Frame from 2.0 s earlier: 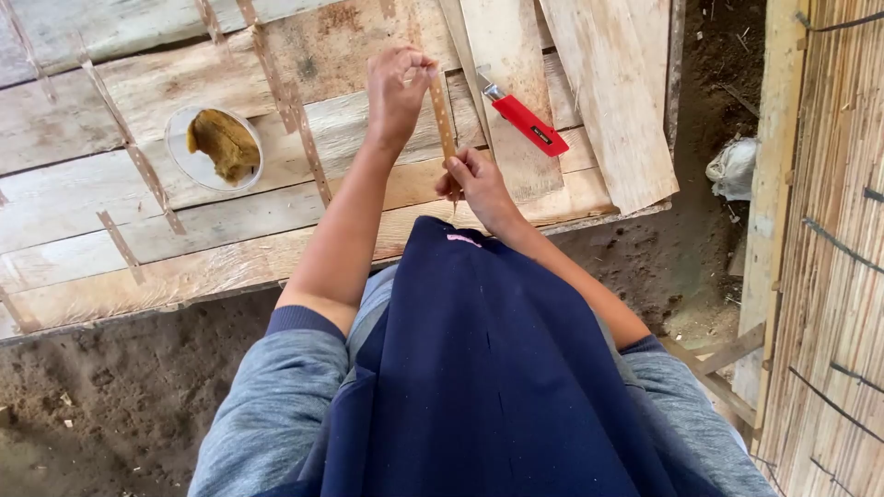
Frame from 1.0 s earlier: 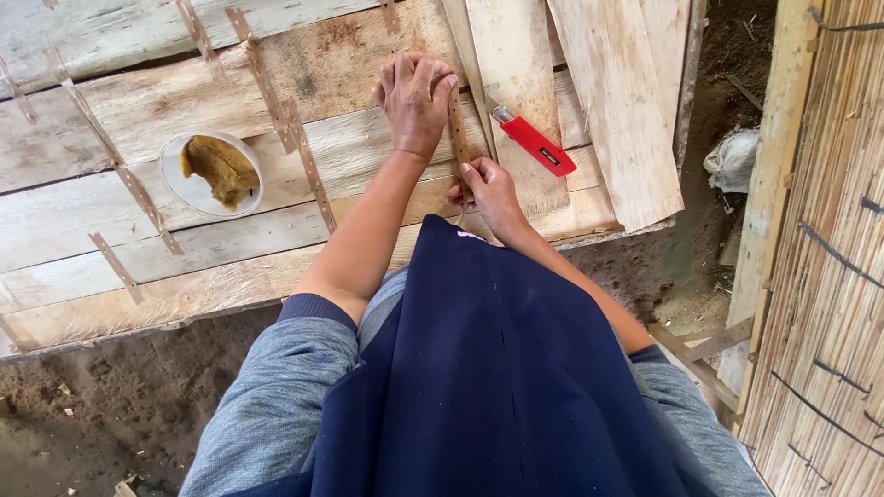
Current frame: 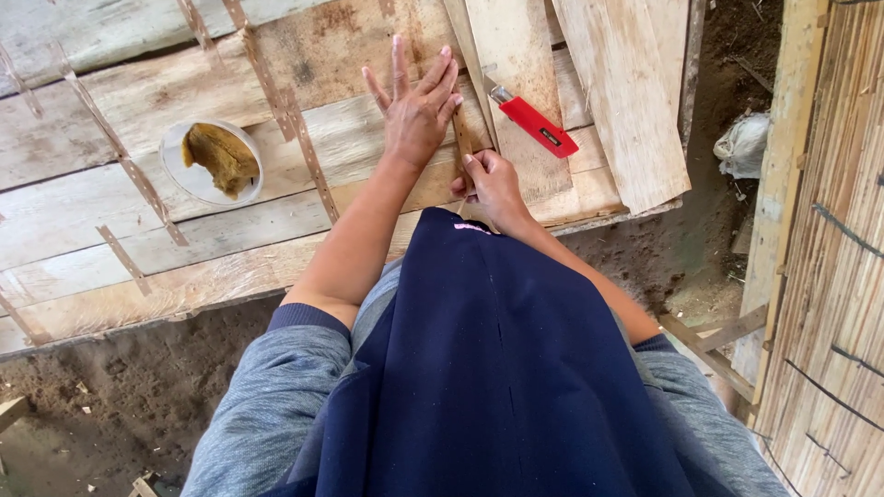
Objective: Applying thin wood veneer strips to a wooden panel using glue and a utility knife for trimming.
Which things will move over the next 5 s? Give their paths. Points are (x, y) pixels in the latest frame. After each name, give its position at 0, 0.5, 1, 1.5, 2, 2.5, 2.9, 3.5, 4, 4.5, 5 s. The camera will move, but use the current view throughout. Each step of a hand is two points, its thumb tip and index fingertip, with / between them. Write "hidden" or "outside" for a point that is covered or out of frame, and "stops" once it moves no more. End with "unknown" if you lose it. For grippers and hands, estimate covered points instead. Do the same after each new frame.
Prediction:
red utility knife: (536, 124) (536, 124) (536, 124) (536, 124) (536, 124) (536, 124) (536, 124) (536, 124) (536, 124) (536, 90) (603, 79)
brown perforated tape strip: (461, 124) (459, 116) (465, 114) (467, 110) (467, 113) (465, 105) (480, 80) stops
left hand: (462, 95)/(456, 61) (466, 113)/(453, 59) (461, 120)/(450, 57) (472, 133)/(462, 82) (477, 157)/(459, 81) (479, 161)/(455, 78) (474, 133)/(466, 65) (540, 192)/(595, 162) (542, 180)/(592, 160) (434, 110)/(432, 69) (457, 100)/(439, 54)
right hand: (469, 159)/(464, 170) (465, 163)/(465, 180) (463, 159)/(464, 180) (466, 160)/(466, 177) (471, 166)/(465, 178) (485, 144)/(479, 136) (495, 176)/(492, 156) (579, 173)/(590, 177) (599, 166)/(622, 178) (509, 112)/(516, 91) (495, 34)/(502, 8)

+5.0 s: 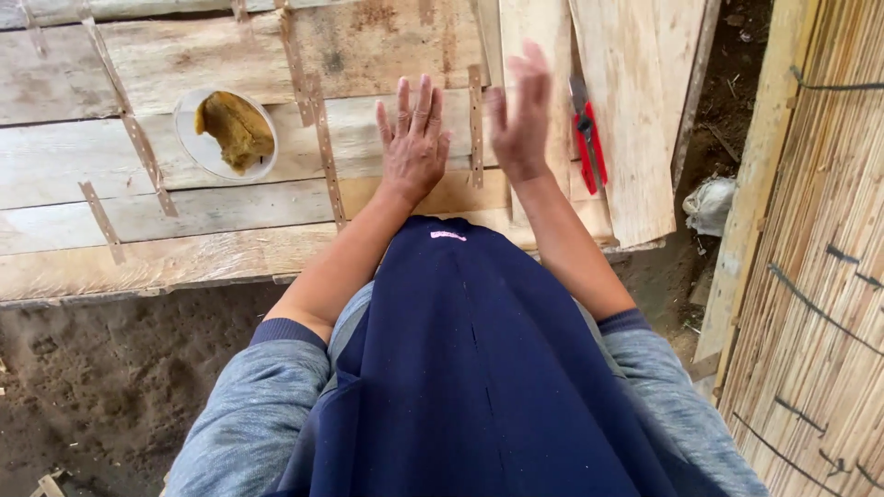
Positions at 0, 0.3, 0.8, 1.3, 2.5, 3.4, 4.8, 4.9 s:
medium-length wide veneer sheet: (539, 83) (539, 83) (539, 83) (539, 83) (539, 81) (546, 80) (580, 93) (589, 97)
left hand: (448, 134)/(435, 88) (451, 142)/(438, 94) (457, 148)/(443, 102) (460, 140)/(444, 93) (470, 148)/(461, 102) (478, 153)/(467, 100) (465, 193)/(483, 171) (468, 192)/(487, 167)
right hand: (493, 82)/(503, 58) (433, 64)/(440, 14) (498, 29)/outside (464, 27)/outside (469, 153)/(518, 90) (473, 96)/(527, 47) (558, 169)/(578, 134) (564, 157)/(582, 126)

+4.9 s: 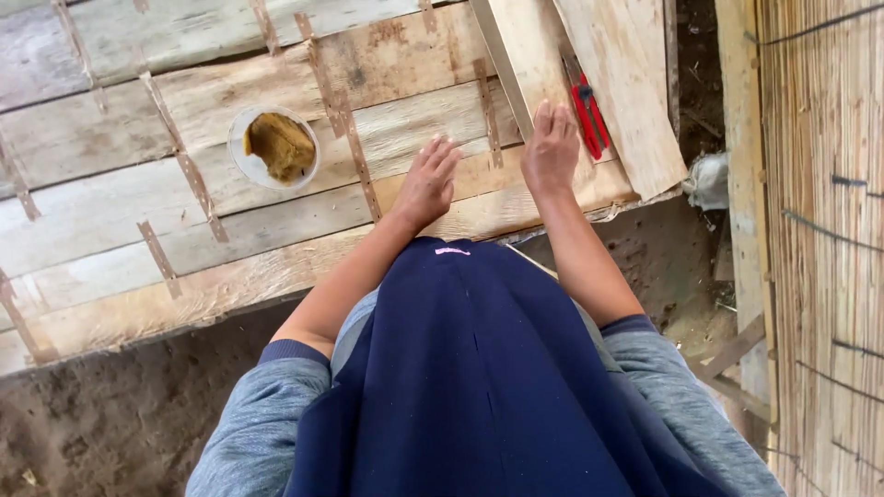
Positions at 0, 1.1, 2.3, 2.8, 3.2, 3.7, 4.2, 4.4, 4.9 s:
red utility knife: (588, 115) (588, 115) (450, 89) (492, 113) (514, 96) (471, 108) (519, 114) (524, 117) (504, 120)
medium-length wide veneer sheet: (533, 50) (380, 61) (265, 83) stops
long wide veneer sheet: (615, 55) (615, 55) (352, 57) (253, 110) (263, 106) (113, 137) stops
narrow veneer strip: (501, 61) (501, 61) hidden (393, 61) (288, 89) stops
left hand: (449, 182)/(463, 154) (378, 104)/(337, 66) (359, 119)/(334, 113) (288, 168)/(258, 156) (364, 158)/(357, 128) (443, 177)/(456, 160) (439, 168)/(458, 142) (440, 164)/(457, 138) (445, 159)/(453, 143)
right hand: (535, 134)/(545, 99) (513, 118)/(526, 88) (445, 124)/(443, 116) (412, 133)/(413, 120) (504, 102)/(517, 89) (475, 132)/(481, 102) (519, 131)/(531, 111) (521, 133)/(535, 114) (501, 136)/(513, 116)

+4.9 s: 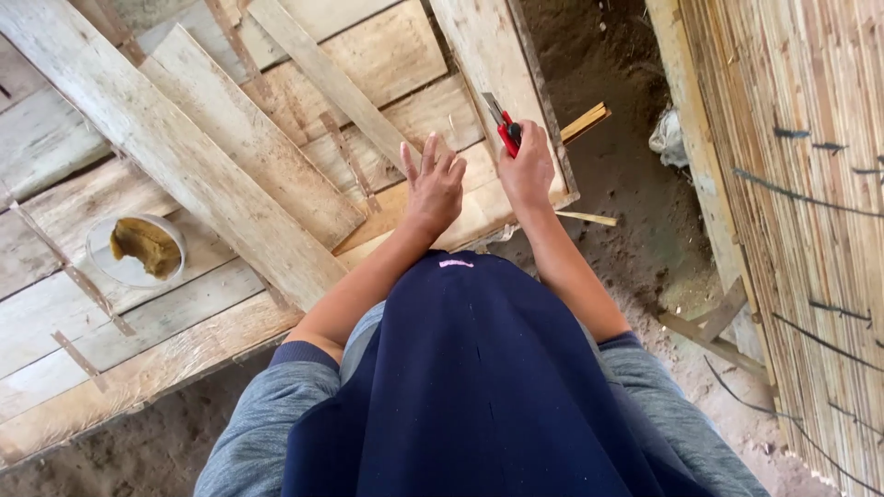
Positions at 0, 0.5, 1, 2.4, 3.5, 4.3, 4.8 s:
red utility knife: (508, 134) (495, 155) (475, 178) (459, 161) (451, 158) (453, 158) (453, 118)
short rectangular veneer piece: (490, 66) (461, 127) (447, 153) (434, 153) (433, 151) stops
left hand: (455, 181)/(461, 164) (458, 162)/(444, 123) (415, 136)/(410, 130) (427, 156)/(405, 119) stops
right hand: (507, 148)/(516, 127) (495, 167)/(502, 143) (473, 184)/(475, 160) (458, 171)/(461, 144) (463, 176)/(458, 139) (466, 177)/(458, 137) (446, 132)/(461, 112)

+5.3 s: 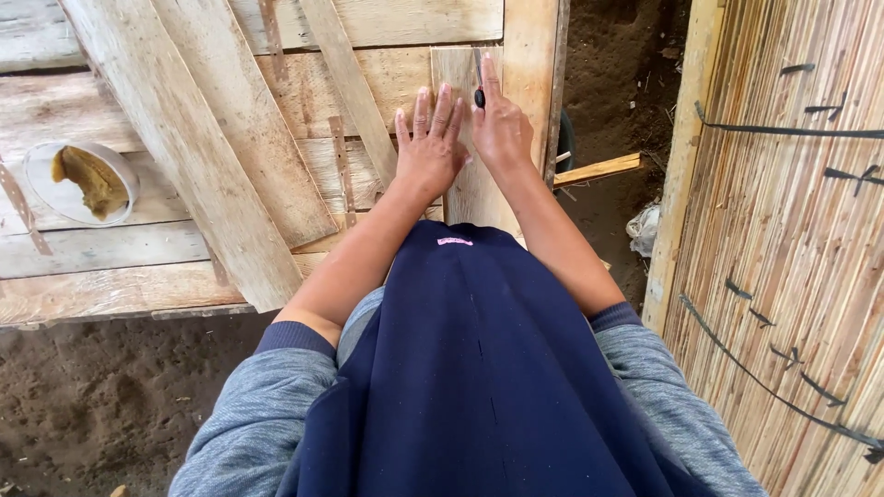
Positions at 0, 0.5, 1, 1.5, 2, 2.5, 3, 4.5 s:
red utility knife: (481, 98) (477, 96) (476, 103) (477, 115) (479, 143) (478, 159) (481, 167) (526, 200)
short rectangular veneer piece: (470, 142) (470, 142) (470, 142) (470, 142) (470, 142) (470, 142) (470, 142) (497, 128)
left hand: (469, 155)/(457, 100) (468, 154)/(457, 101) (469, 152)/(458, 97) (466, 150)/(460, 96) (468, 152)/(462, 94) (473, 148)/(459, 92) (463, 140)/(463, 92) (495, 106)/(512, 89)
right hand: (485, 110)/(492, 54) (488, 110)/(489, 51) (485, 120)/(486, 60) (484, 135)/(489, 76) (479, 158)/(492, 107) (486, 176)/(490, 124) (489, 184)/(492, 131) (516, 192)/(526, 152)

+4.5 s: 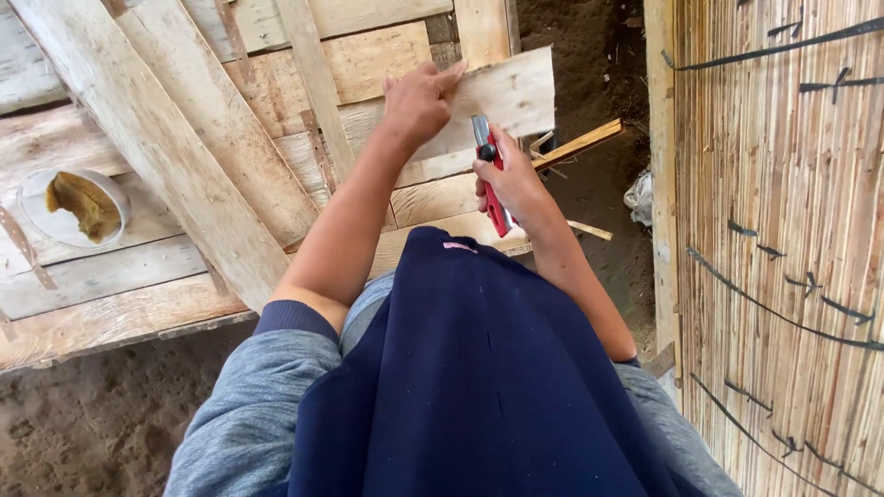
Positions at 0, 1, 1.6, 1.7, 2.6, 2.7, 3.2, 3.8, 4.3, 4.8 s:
red utility knife: (490, 173) (477, 153) (473, 150) (474, 149) (474, 164) (474, 164) (478, 151) (475, 148) (474, 153) (499, 154)
short rectangular veneer piece: (453, 108) (455, 93) (455, 93) (455, 93) (455, 93) (455, 93) (455, 93) (455, 93) (455, 93) (457, 86)
left hand: (449, 87)/(464, 69) (463, 125)/(452, 80) (470, 131)/(453, 82) (469, 130)/(453, 82) (470, 122)/(453, 73) (469, 120)/(453, 72) (468, 123)/(451, 73) (469, 126)/(453, 78) (469, 123)/(451, 74) (468, 119)/(450, 68)
right hand: (479, 165)/(484, 126) (479, 166)/(488, 116) (481, 162)/(488, 111) (483, 163)/(489, 110) (483, 181)/(489, 128) (482, 180)/(488, 128) (481, 166)/(491, 112) (481, 160)/(488, 106) (482, 166)/(486, 118) (503, 170)/(516, 120)

